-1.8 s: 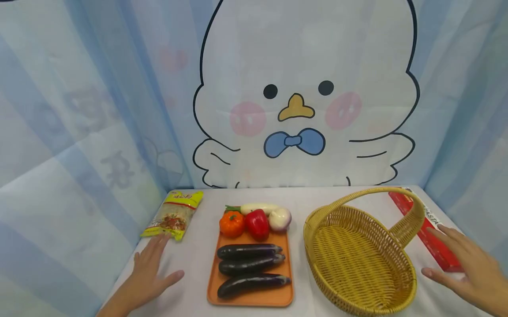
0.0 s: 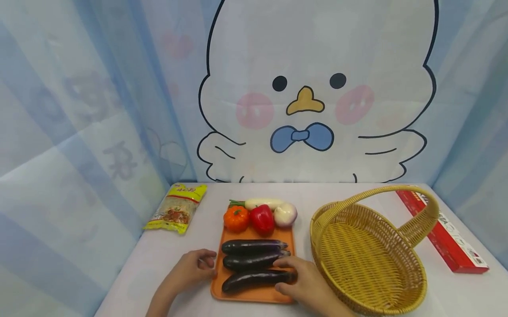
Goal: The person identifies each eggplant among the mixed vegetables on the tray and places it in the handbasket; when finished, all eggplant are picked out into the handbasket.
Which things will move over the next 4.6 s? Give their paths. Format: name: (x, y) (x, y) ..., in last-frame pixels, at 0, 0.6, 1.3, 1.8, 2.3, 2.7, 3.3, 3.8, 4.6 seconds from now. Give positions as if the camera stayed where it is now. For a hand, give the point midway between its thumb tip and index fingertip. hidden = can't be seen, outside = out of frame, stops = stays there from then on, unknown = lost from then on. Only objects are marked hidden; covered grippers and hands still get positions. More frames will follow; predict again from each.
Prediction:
long dark purple eggplant: (257, 279) (257, 279) (257, 278) (256, 278) (255, 275) (254, 278) (280, 283) (319, 284) (349, 258)
right hand: (274, 275) (277, 276) (277, 274) (275, 274) (276, 271) (281, 267) (308, 259) (342, 257) (358, 224)

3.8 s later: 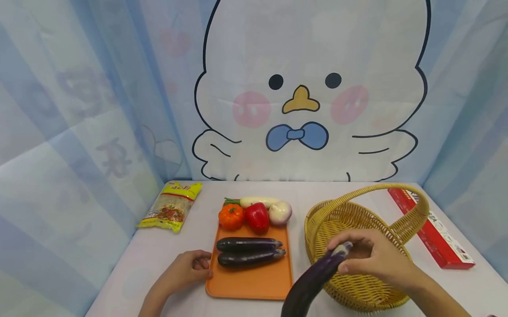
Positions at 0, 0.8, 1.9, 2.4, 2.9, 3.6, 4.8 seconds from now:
long dark purple eggplant: (314, 280) (343, 255) (335, 243) (328, 246) (325, 248) (324, 250) (329, 252)
right hand: (336, 253) (352, 222) (340, 215) (333, 220) (328, 222) stops

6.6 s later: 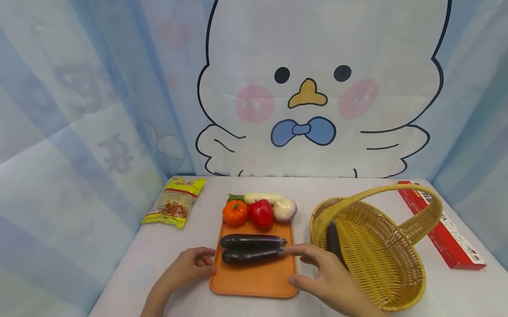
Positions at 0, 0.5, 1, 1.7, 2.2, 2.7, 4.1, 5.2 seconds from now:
plump dark purple eggplant: (255, 256) (255, 256) (255, 256) (254, 256) (253, 257) (251, 256) (257, 272) (316, 271)
right hand: (286, 262) (273, 253) (278, 251) (277, 249) (275, 251) (271, 252) (281, 258) (336, 246)

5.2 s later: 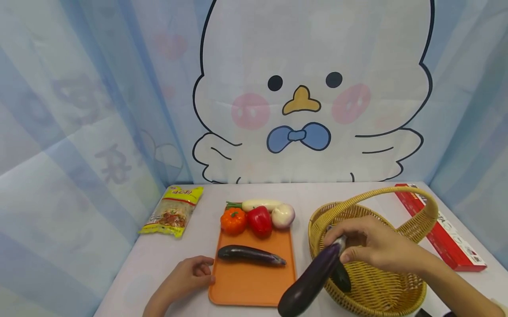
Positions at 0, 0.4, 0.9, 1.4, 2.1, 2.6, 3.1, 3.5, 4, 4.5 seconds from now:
plump dark purple eggplant: (314, 276) (332, 270) (344, 264) (350, 256) (355, 255) (357, 255) (359, 258) (354, 258) (351, 257) (350, 256)
right hand: (334, 250) (347, 241) (354, 232) (355, 224) (352, 224) (349, 227) (351, 230) (350, 230) (343, 228) (343, 228)

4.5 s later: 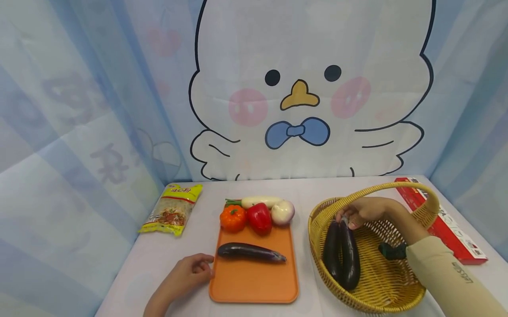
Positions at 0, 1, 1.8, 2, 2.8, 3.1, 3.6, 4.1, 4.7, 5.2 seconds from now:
right hand: (343, 224) (340, 224) (336, 232) (335, 240) (284, 259) (269, 260) (265, 252) (267, 253) (268, 253) (268, 249)

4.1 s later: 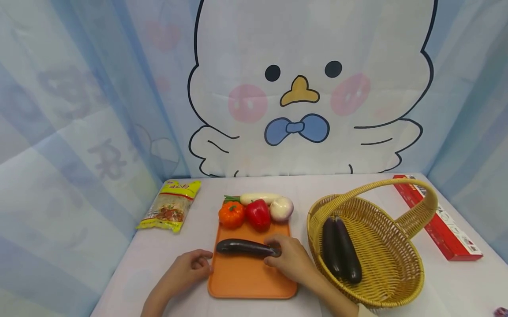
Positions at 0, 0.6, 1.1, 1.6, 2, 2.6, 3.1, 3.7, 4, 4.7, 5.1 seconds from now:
slender dark purple eggplant: (250, 247) (249, 247) (250, 246) (252, 245) (250, 249) (250, 261) (281, 272) (323, 270) (340, 265) (349, 254) (349, 249)
right hand: (266, 249) (267, 250) (267, 245) (267, 244) (266, 246) (273, 254) (307, 253) (343, 245) (356, 235) (353, 222) (349, 218)

